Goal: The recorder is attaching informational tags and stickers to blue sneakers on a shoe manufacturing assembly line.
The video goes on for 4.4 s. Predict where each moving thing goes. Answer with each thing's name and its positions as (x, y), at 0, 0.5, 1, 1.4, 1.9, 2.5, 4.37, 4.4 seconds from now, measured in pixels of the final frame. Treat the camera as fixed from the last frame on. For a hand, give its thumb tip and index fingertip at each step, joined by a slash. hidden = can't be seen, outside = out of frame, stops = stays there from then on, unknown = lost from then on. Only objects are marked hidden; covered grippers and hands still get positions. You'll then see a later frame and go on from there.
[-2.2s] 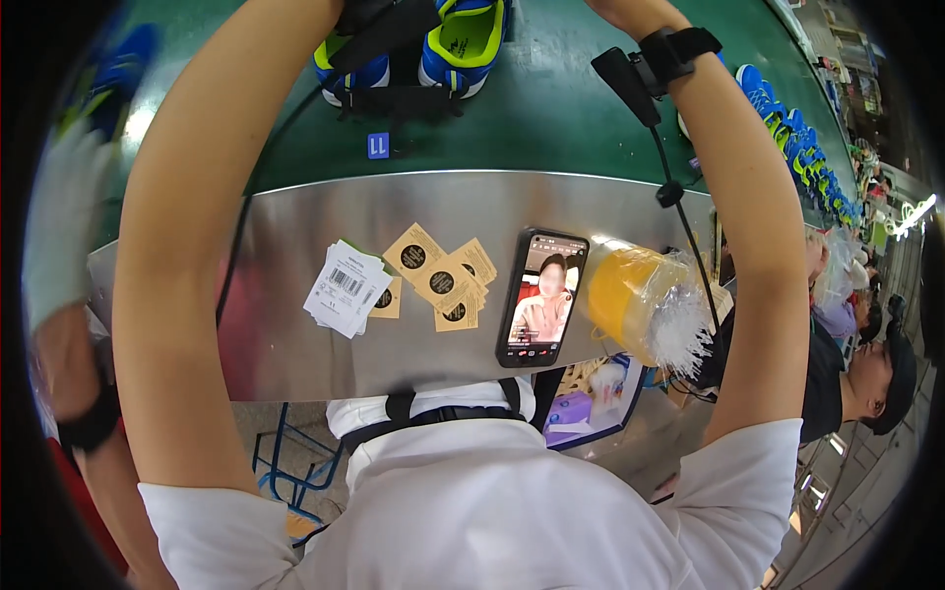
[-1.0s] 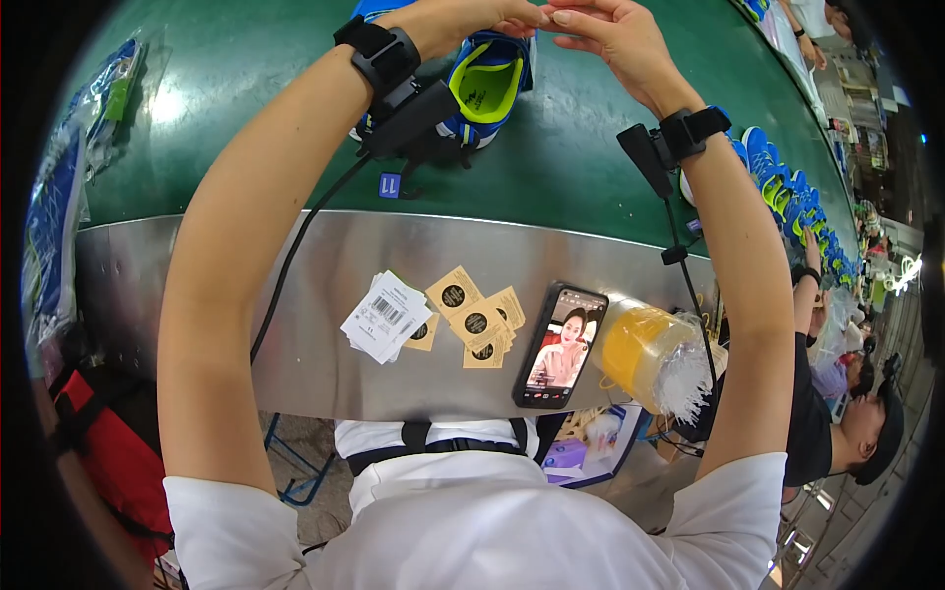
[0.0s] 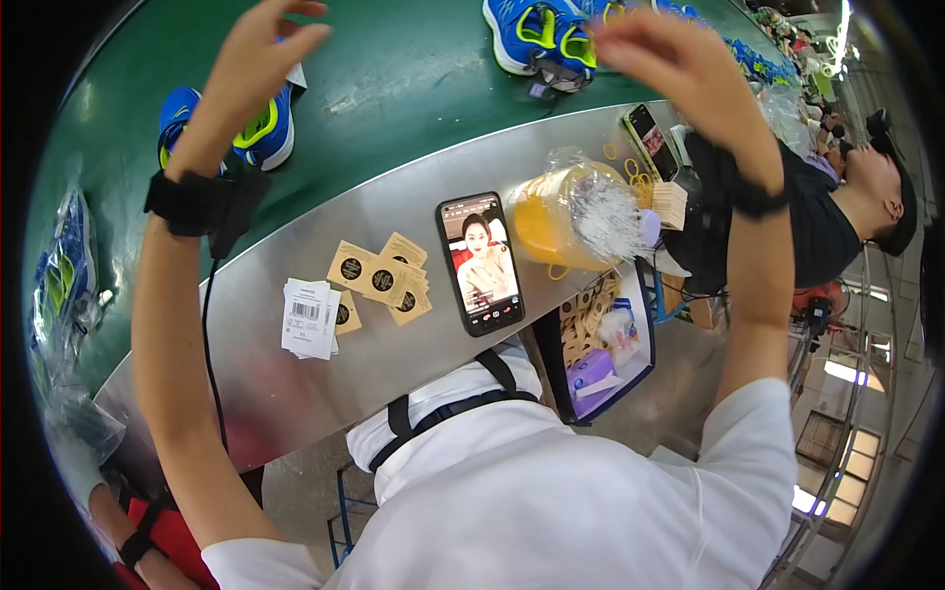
hang tag set with white barcode label: (309, 317) (309, 317) (309, 317) (309, 317) (309, 317) (309, 317) (410, 355) (411, 353)
left hand: (314, 31)/outside (581, 262)/(668, 203) (626, 238)/(668, 206) (631, 242)/(646, 223) (632, 248)/(645, 225) (356, 232)/(339, 208) (398, 330)/(383, 317) (399, 330)/(385, 316)
right hand: (616, 52)/(596, 38) (627, 247)/(633, 238) (730, 287)/(727, 277) (705, 258)/(705, 246) (713, 273)/(717, 254) (455, 365)/(452, 350) (437, 330)/(429, 280) (438, 329)/(431, 279)

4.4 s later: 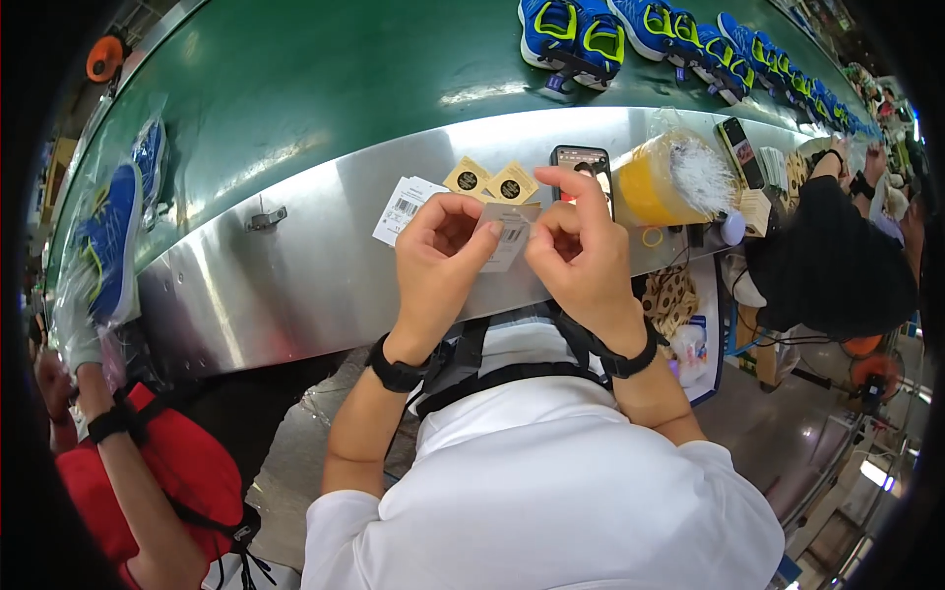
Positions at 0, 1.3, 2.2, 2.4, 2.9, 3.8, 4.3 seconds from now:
pair of blue and lime sneakers: (571, 38) (557, 13) (373, 19) (311, 55) stops
pair of blue and lime sneakers: (654, 28) (654, 28) (508, 18) (406, 56) stops
hang tag set with white barcode label: (506, 236) (708, 76) (628, 30) (605, 21) (563, 35) (511, 8) (501, 14)
left hand: (496, 226)/(485, 211) (587, 77)/(579, 55) outside outside (521, 10)/(520, 13) outside outside
right hand: (535, 233)/(539, 174) (718, 60)/(711, 60) (527, 39)/(527, 41) (580, 0)/outside (561, 12)/(557, 12) outside outside

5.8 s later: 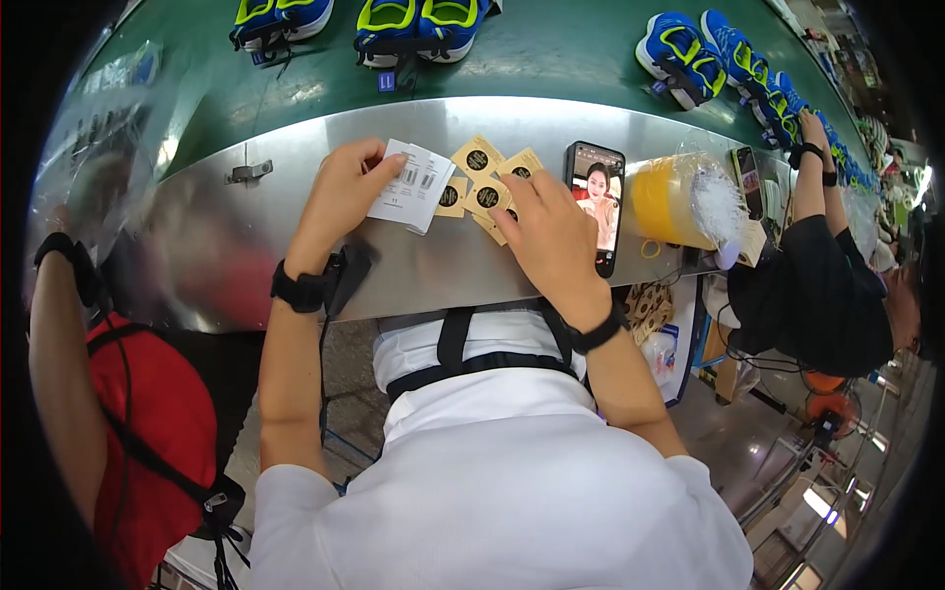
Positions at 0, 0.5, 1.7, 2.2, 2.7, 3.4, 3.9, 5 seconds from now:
pair of blue and lime sneakers: (682, 60) (682, 60) (682, 60) (682, 60) (682, 60) (682, 60) (682, 60) outside
pair of blue and lime sneakers: (735, 53) (735, 53) (735, 53) (735, 53) (735, 53) (735, 53) (735, 53) (618, 34)
hang tag set with white, green and tan cards: (412, 184) (467, 229) (672, 221) (676, 232) (681, 244) (683, 178) (740, 138) (649, 97)
left hand: (402, 164)/(390, 172) (446, 197)/(451, 188) (662, 251)/(682, 255) (648, 238)/(669, 244) (684, 220)/(679, 214) (686, 222)/(702, 217) (643, 117)/(652, 91) (582, 13)/outside
right hand: (505, 210)/(512, 186) (509, 200)/(510, 196) (692, 243)/(708, 236) (821, 355)/(826, 344) (699, 252)/(725, 217) (707, 222)/(704, 199) (759, 103)/(745, 96) (615, 61)/(616, 69)

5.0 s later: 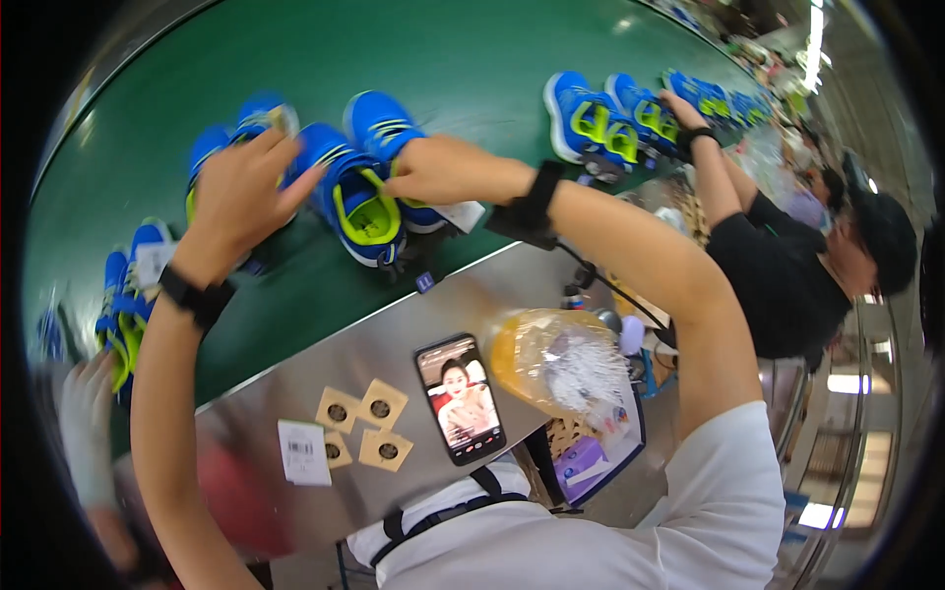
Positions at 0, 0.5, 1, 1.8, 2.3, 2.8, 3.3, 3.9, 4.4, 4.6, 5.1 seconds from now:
pair of blue and lime sneakers: (239, 155) (156, 246) stops
pair of blue and lime sneakers: (369, 177) (255, 273) stops
hang tag set with white, green and tan cards: (462, 214) (441, 152) (393, 156) (353, 176) (336, 169) (296, 173) (288, 179) (277, 192) (288, 190) (281, 195) (266, 227)
left hand: (314, 171)/(292, 156) (376, 140)/(388, 139) (368, 132)/(375, 128) (343, 137)/(350, 133) (331, 153)/(335, 148) (284, 127)/(304, 123) (294, 136)/(292, 111) (290, 153)/(288, 122) (260, 168)/(256, 136) (246, 176)/(239, 148) (442, 328)/(474, 275)
right hand: (398, 191)/(410, 191) (456, 114)/(440, 111) (411, 123)/(405, 120) (375, 127)/(365, 120) (343, 137)/(339, 126) (332, 101)/(317, 102) (314, 116)/(309, 103) (292, 140)/(287, 125) (250, 174)/(250, 156) (242, 181)/(239, 166) (589, 226)/(574, 207)

